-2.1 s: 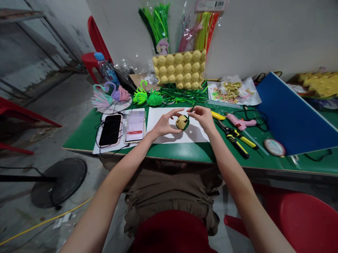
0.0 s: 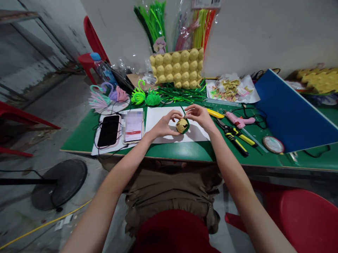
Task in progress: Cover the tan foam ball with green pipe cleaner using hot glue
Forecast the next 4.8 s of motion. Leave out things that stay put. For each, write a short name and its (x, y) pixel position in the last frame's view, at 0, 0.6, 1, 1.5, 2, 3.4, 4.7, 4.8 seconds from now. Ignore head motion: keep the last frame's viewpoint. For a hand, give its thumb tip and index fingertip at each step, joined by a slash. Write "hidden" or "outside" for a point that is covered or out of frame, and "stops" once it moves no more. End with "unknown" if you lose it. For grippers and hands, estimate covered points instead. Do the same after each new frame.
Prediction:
tan foam ball: (182, 126) (183, 125) (179, 119) stops
dark green pipe cleaner: (187, 121) (187, 121) (184, 118) stops
left hand: (180, 134)/(183, 117) (180, 133)/(185, 114) (180, 127)/(179, 110) (180, 127)/(179, 111) (179, 123)/(176, 108) (180, 123)/(176, 106) (182, 126)/(181, 109) (181, 126)/(180, 109)

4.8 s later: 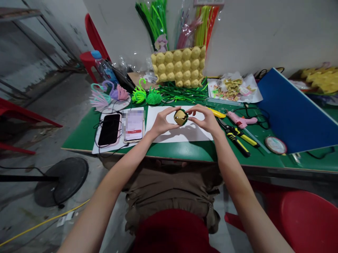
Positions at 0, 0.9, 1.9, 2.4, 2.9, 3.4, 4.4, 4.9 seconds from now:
left hand: (183, 125)/(182, 108) (182, 126)/(183, 109) (181, 125)/(182, 109) (182, 123)/(184, 110) (179, 121)/(185, 108) (178, 112)/(175, 101) (183, 125)/(178, 110) (185, 127)/(179, 112)
right hand: (185, 119)/(185, 114) (186, 118)/(184, 115) (188, 118)/(188, 111) (177, 122)/(182, 115) (180, 120)/(185, 113) (175, 119)/(179, 112) (180, 116)/(178, 116) (182, 116)/(182, 118)

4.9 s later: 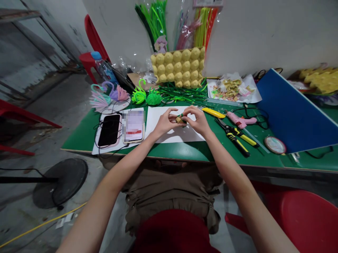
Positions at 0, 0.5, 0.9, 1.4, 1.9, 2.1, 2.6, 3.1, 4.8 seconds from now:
left hand: (185, 127)/(178, 112) (183, 119)/(175, 109) (183, 118)/(175, 107) (182, 118)/(176, 109) (183, 118)/(176, 109) (183, 119)/(176, 109) (182, 119)/(176, 109) (183, 122)/(175, 109) (182, 123)/(178, 107)
right hand: (182, 117)/(182, 118) (185, 110)/(187, 112) (186, 109)/(187, 112) (181, 115)/(185, 115) (182, 115)/(185, 114) (182, 115)/(185, 115) (182, 116)/(185, 116) (184, 118)/(185, 119) (248, 123)/(241, 120)

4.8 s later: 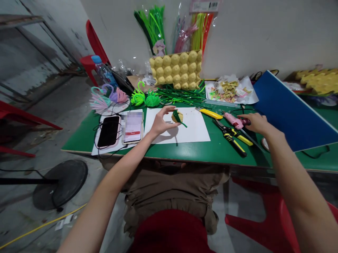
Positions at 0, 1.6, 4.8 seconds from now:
pink hot glue gun: (236, 122) hidden (206, 116)

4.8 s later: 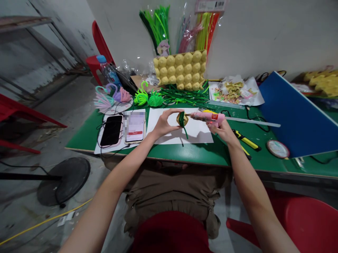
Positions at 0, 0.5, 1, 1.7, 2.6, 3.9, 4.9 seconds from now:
pink hot glue gun: (210, 117) hidden hidden (237, 121) stops
left hand: (184, 128)/(182, 112) (184, 128)/(182, 113) (183, 128)/(183, 115) (182, 124)/(174, 108) (184, 127)/(177, 110) (185, 132)/(182, 116) (186, 129)/(180, 112)

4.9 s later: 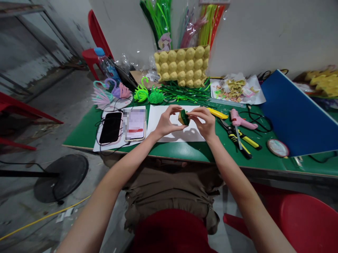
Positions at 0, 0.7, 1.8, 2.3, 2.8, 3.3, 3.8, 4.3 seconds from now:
left hand: (188, 127)/(181, 110) (186, 125)/(182, 109) (185, 126)/(185, 115) (185, 126)/(185, 115) (184, 127)/(185, 115) (185, 125)/(184, 114) (184, 123)/(182, 112) (183, 122)/(180, 110)

